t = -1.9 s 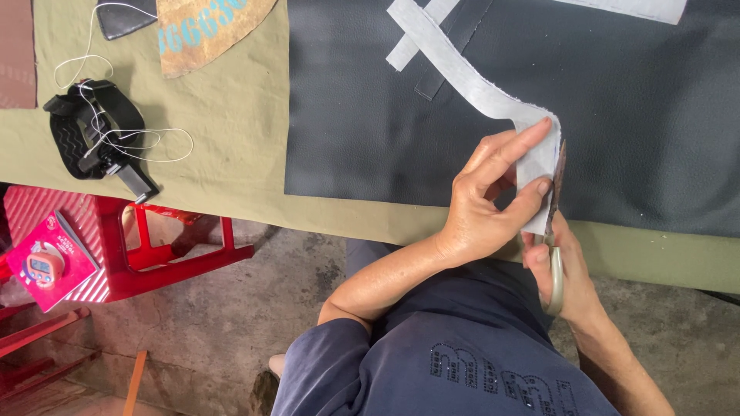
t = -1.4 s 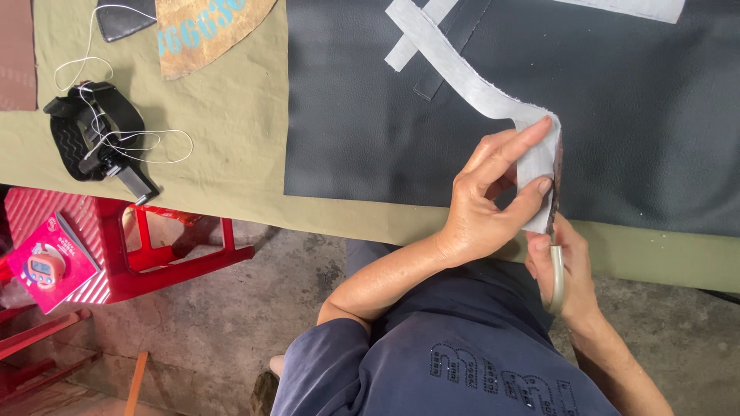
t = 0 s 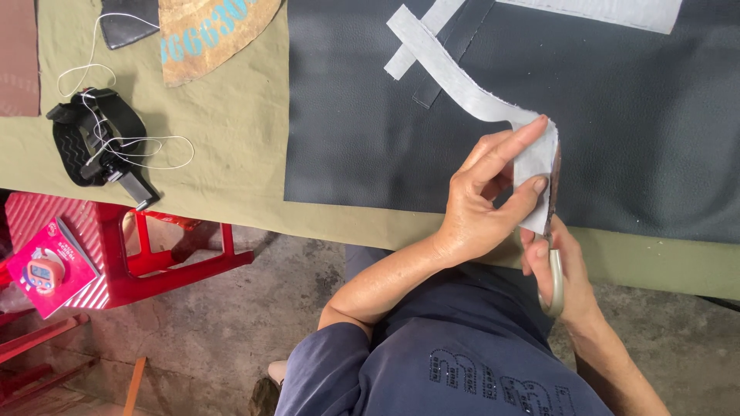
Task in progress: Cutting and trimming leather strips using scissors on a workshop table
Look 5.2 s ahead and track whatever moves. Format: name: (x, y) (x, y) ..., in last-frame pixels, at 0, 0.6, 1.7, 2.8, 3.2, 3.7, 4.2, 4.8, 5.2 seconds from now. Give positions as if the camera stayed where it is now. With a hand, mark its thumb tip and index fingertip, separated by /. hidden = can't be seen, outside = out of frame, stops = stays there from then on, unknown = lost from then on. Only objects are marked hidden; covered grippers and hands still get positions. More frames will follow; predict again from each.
large metal scissors with pale handles: (548, 230) (549, 230) (556, 226) (531, 213) (502, 194) (449, 176) (519, 205) (528, 148) (545, 123)
black leather strip with white backing: (510, 113) (511, 113) (518, 109) (485, 120) (457, 129) (457, 129) (457, 129) (503, 139) (493, 127)
left hand: (539, 178)/(533, 122) (541, 179)/(534, 123) (544, 185)/(539, 132) (458, 165)/(441, 114) (466, 200)/(462, 158) (436, 156)/(460, 155) (413, 146)/(417, 121) (467, 178)/(466, 158) (478, 195)/(482, 160)
right hand: (539, 243)/(523, 247) (537, 239)/(520, 254) (545, 237)/(524, 252) (509, 246)/(521, 239) (492, 224)/(525, 211) (548, 193)/(524, 173) (520, 221)/(493, 249) (487, 163)/(496, 166) (494, 162)/(503, 152)

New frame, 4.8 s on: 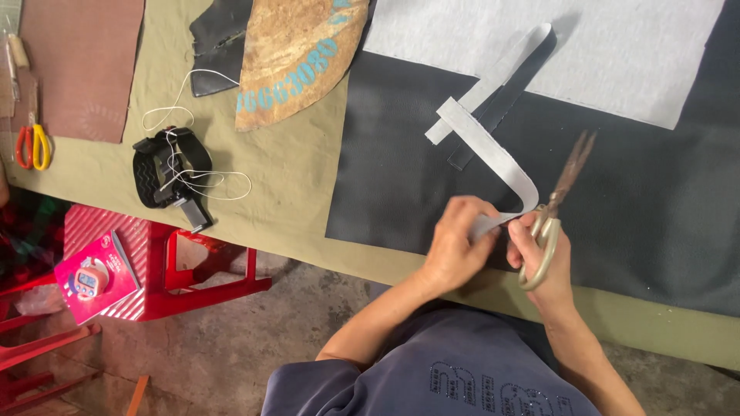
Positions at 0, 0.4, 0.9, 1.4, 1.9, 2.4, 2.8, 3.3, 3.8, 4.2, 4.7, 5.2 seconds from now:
large metal scissors with pale handles: (549, 210) (565, 191) (560, 270) (552, 284) (549, 281) (553, 270) (555, 272) (558, 274) stops
black leather strip with white backing: (528, 201) (520, 191) (484, 146) (497, 156) (498, 170) (515, 182) (519, 181) (524, 182) (526, 183) (527, 185) stops
left hand: (494, 231)/(496, 214) (506, 248)/(510, 217) (504, 203)/(497, 140) (514, 214)/(508, 144) (520, 233)/(512, 164) (536, 250)/(532, 184) (537, 249)/(533, 182) (544, 245)/(538, 184) (543, 247)/(538, 183) (544, 249)/(543, 187) (547, 254)/(551, 192) (549, 245)/(548, 190)
right hand: (512, 220)/(520, 222) (519, 219)/(527, 211) (571, 312)/(531, 295) (561, 320)/(541, 317) (554, 322)/(540, 316) (539, 296)/(540, 298) (546, 299)/(545, 306) (556, 315)/(545, 304) (550, 302)/(553, 309) (555, 315)/(545, 301) (553, 303)/(553, 306) (552, 317)/(544, 307)

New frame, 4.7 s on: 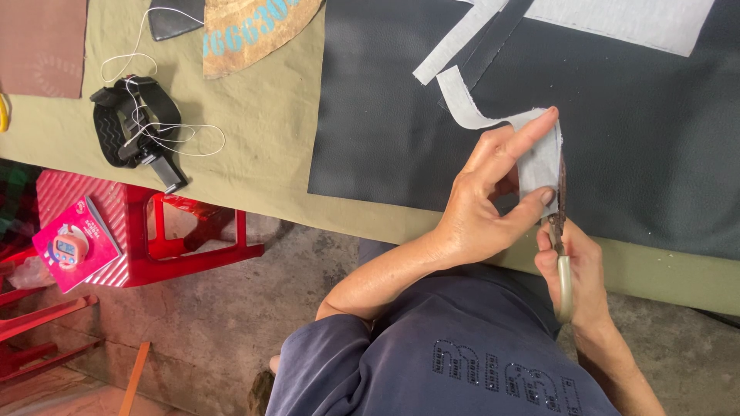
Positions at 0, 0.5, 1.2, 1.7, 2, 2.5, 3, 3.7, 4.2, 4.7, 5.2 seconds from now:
left hand: (542, 194)/(548, 120) (544, 183)/(544, 117) (538, 179)/(540, 117) (535, 189)/(547, 123) (538, 188)/(547, 121) (539, 188)/(552, 127) (539, 192)/(554, 127) (543, 194)/(557, 130) (543, 195)/(558, 132) (543, 192)/(558, 131) (547, 176)/(553, 127)

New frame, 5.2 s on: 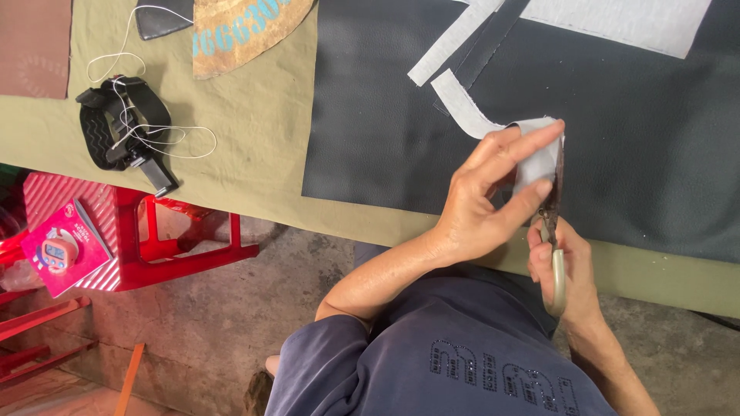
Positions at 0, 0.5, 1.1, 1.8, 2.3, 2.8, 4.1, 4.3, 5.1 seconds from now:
left hand: (544, 181)/(550, 132) (539, 180)/(543, 119) (542, 176)/(545, 115) (541, 180)/(542, 118) (536, 179)/(537, 118) (537, 186)/(538, 121) (534, 174)/(547, 130) (537, 173)/(545, 126) (536, 176)/(538, 123)

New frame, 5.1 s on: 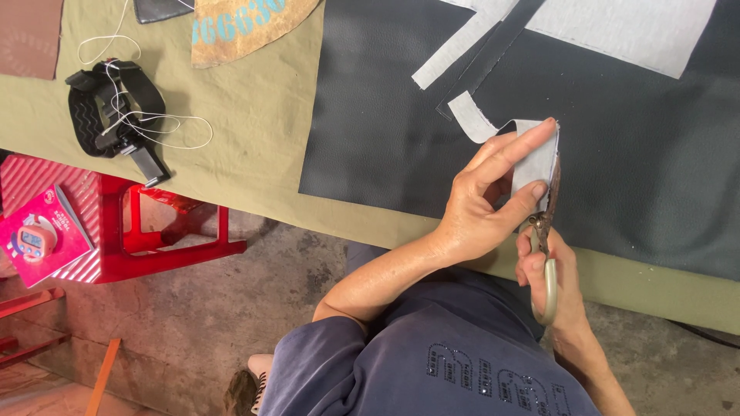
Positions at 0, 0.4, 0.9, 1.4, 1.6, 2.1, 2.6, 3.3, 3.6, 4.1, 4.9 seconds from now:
black leather strip with white backing: (533, 129) (530, 133) (535, 135) (539, 135) (541, 135) (544, 136) (545, 136) (556, 131) (561, 131) (553, 136) (558, 139)
left hand: (541, 185)/(546, 132) (541, 188)/(540, 134) (542, 193)/(544, 137) (543, 192)/(547, 140) (546, 194)/(552, 140) (546, 196)/(555, 144) (545, 198)/(555, 144) (551, 181)/(567, 133) (550, 190)/(562, 127) (551, 189)/(552, 126) (551, 194)/(560, 132)
right hand: (528, 247)/(523, 255) (536, 257)/(527, 264) (538, 258)/(528, 260) stops

